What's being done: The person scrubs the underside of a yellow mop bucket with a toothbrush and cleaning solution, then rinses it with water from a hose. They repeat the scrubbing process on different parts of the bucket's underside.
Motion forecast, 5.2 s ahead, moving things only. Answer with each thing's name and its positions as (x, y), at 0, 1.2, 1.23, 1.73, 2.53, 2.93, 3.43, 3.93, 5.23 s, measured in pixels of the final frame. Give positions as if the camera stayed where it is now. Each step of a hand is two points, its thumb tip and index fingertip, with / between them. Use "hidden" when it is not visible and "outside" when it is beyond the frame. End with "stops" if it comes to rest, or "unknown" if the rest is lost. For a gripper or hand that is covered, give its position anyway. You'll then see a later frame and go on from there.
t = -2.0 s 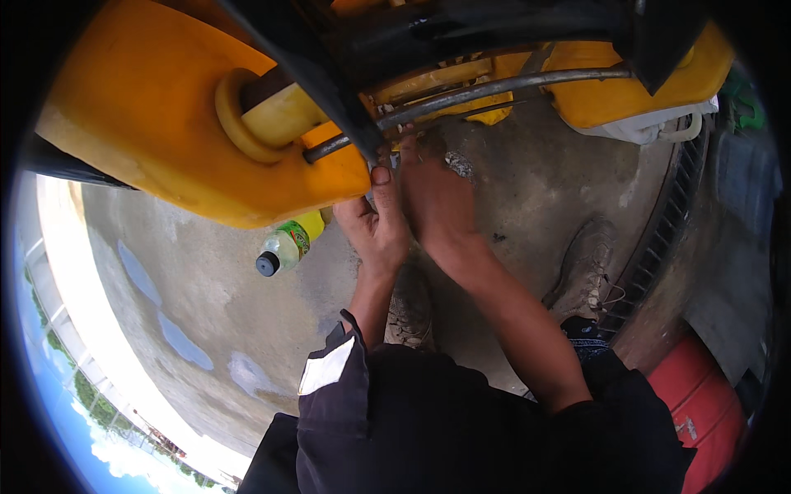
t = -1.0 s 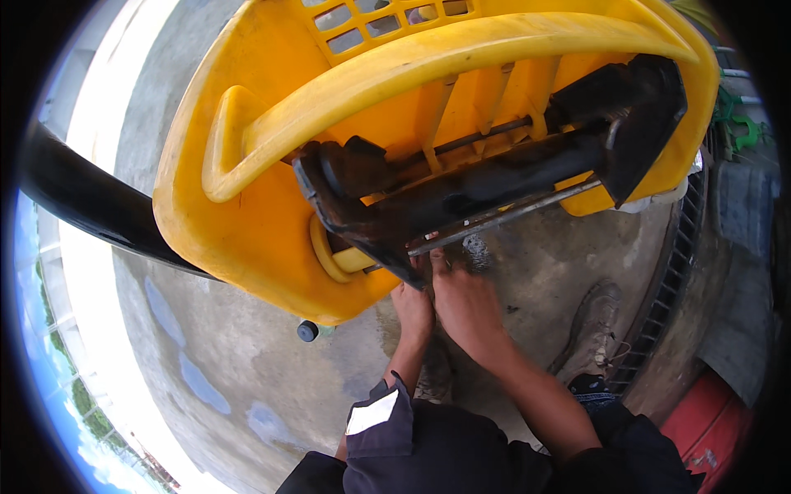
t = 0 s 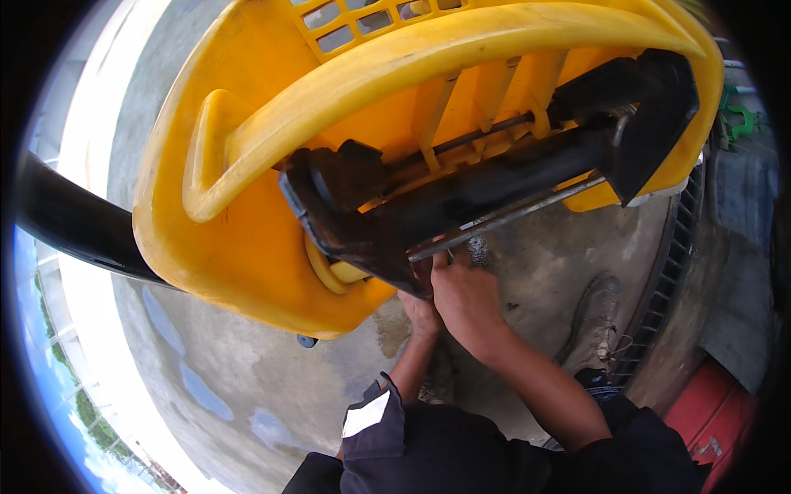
white and teal toothbrush: hidden (461, 227) (463, 227) (484, 229) hidden hidden hidden hidden (513, 217)
left hand: (419, 273)/(415, 239) (404, 278)/(392, 242) unknown
right hand: (441, 275)/(443, 247) (466, 290)/(465, 237) (472, 280)/(474, 226) (489, 277)/(498, 220) (450, 258)/(451, 228) (449, 270)/(448, 234) (431, 271)/(447, 252) (430, 263)/(442, 255) (508, 266)/(516, 217)

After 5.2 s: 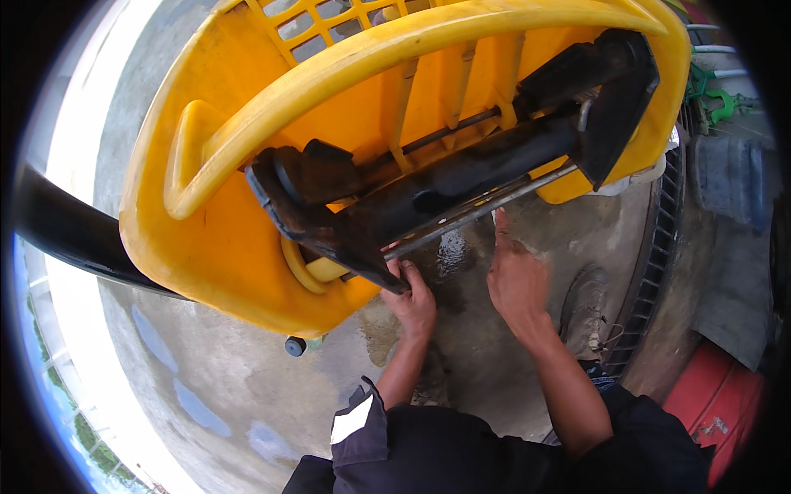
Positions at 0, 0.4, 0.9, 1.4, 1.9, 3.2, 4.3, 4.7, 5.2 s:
white and teal toothbrush: (494, 216) (438, 233) hidden hidden hidden hidden hidden hidden hidden
left hand: (406, 265)/(398, 237) (407, 266)/(398, 237) (410, 266)/(400, 238) (408, 265)/(386, 243) (407, 266)/(383, 244) (405, 265)/(381, 241) (404, 264)/(379, 240) (405, 263)/(380, 238) (405, 260)/(379, 231)
right hand: (493, 265)/(497, 216) (449, 263)/(459, 214) (439, 262)/(449, 223) (410, 269)/(416, 254) (415, 275)/(415, 240) (458, 269)/(457, 216) (421, 241)/(423, 220) (416, 254)/(414, 208) (433, 236)/(437, 187)

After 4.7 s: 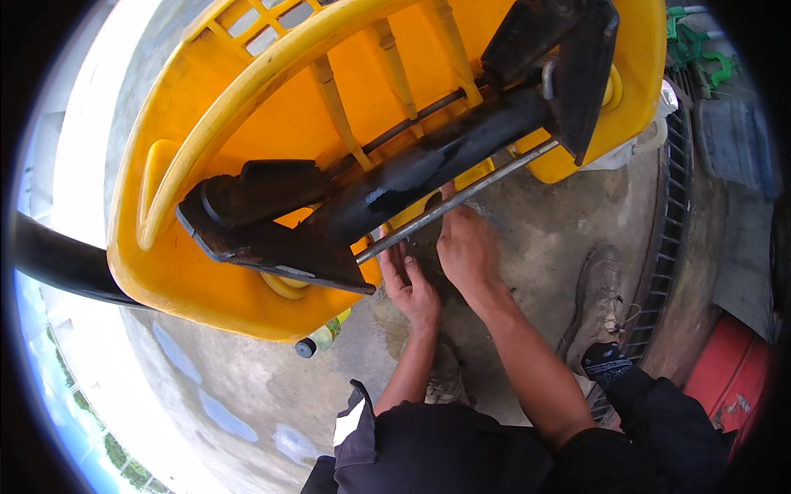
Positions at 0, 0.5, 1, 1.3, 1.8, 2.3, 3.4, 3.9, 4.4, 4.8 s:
white plastic jug: (622, 154) (622, 154) (622, 154) (622, 154) (622, 154) (619, 150) (538, 371) (544, 354) (574, 370) (572, 380)
white and teal toothbrush: hidden hidden hidden (430, 182) (419, 211) (475, 269) stops
left hand: (408, 257)/(381, 235) (409, 254)/(379, 227) (410, 256)/(383, 229) (411, 254)/(382, 228) (410, 262)/(390, 239) (462, 262)/(465, 244) (429, 158)/(439, 154) (468, 183)/(460, 149) (454, 185)/(452, 150) (453, 180)/(450, 145)
right hand: (418, 247)/(411, 201) (433, 227)/(431, 177) (453, 214)/(452, 203) (464, 218)/(460, 174) (446, 241)/(440, 205) (664, 127)/(655, 121) (495, 237)/(517, 228) (502, 212)/(515, 207) (542, 203)/(538, 198) (544, 200)/(542, 199)

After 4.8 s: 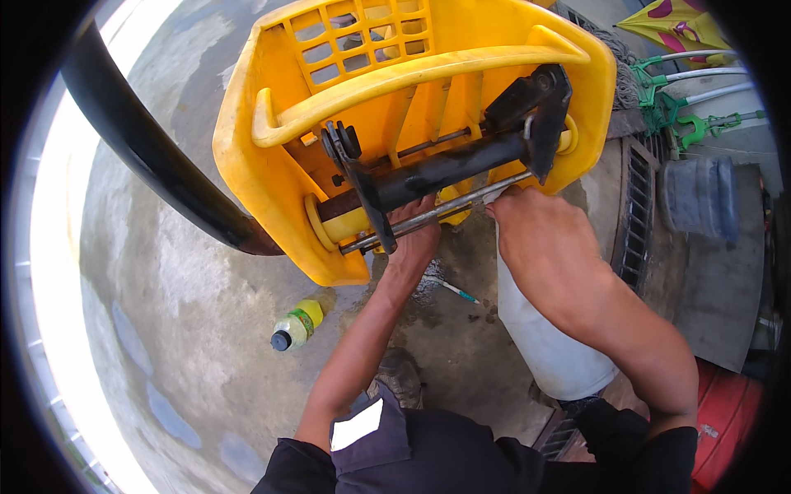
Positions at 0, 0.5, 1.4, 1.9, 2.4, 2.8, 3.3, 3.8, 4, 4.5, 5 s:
white plastic jug: (546, 324) (542, 322) (514, 339) (513, 348) (598, 347) (653, 311) hidden hidden hidden (103, 119) (49, 177)
left hand: (433, 213)/(436, 183) (421, 228)/(406, 194) (411, 255)/(399, 225) (410, 260)/(400, 233) (459, 235)/(459, 205) (559, 280)/(554, 266) (124, 32)/outside unknown
right hand: (514, 228)/(513, 228) (515, 231)/(514, 229) (445, 270)/(439, 259) (474, 265)/(486, 258) (566, 236)/(589, 241) (689, 124)/(706, 173) unknown

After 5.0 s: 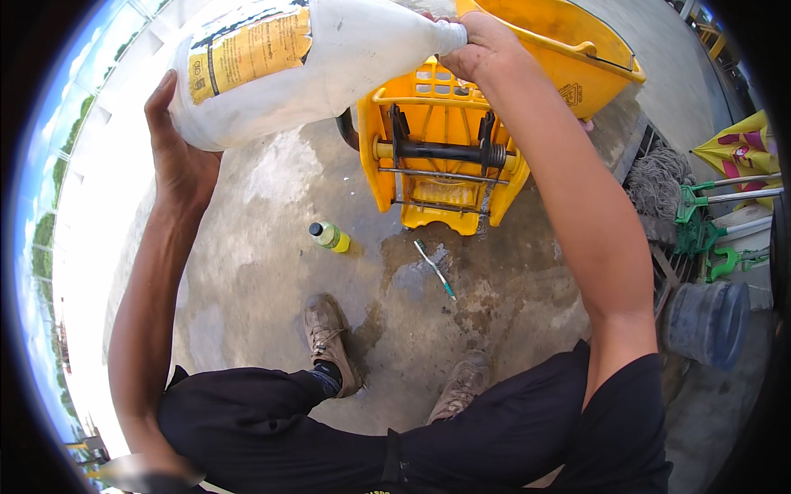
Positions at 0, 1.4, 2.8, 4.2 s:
white plastic jug: (290, 64) (266, 83) (215, 67) (287, 80)
left hand: (167, 73)/(204, 59) (127, 109)/(171, 77) (74, 145)/(95, 111) (112, 101)/(163, 58)
right hand: (440, 2)/outside (434, 6)/outside (368, 12)/(365, 12) outside

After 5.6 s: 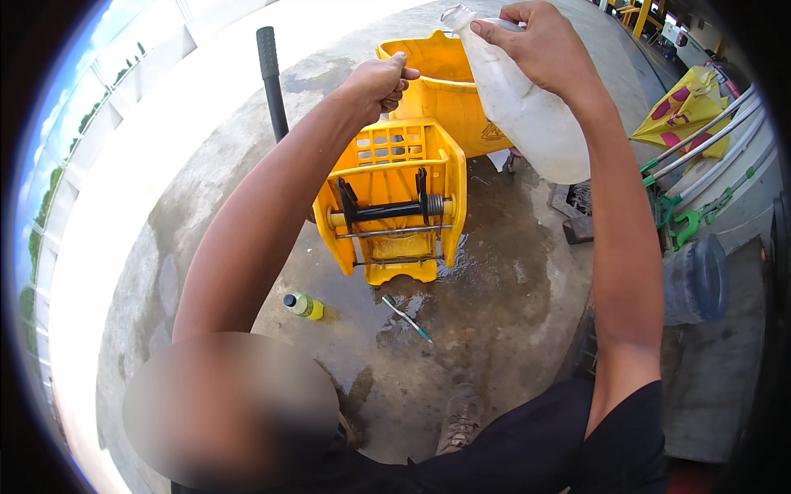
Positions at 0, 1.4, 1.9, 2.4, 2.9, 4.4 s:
yellow mop wringer with black lever: (391, 201) (391, 201) (391, 201) (386, 214) (384, 251) (388, 241)
white plastic jug: (529, 109) (534, 180) (506, 208) (508, 222) stops
left hand: (402, 64)/(414, 77) (420, 159)/(418, 151) (280, 70)/(269, 76) (254, 145)/(245, 171) (223, 235)/(220, 265) (236, 227)/(242, 257)
right hand: (483, 26)/(508, 33) (487, 104)/(506, 104) (509, 178)/(530, 185) (516, 167)/(525, 159) (394, 175)/(412, 161) (374, 164)/(390, 145)

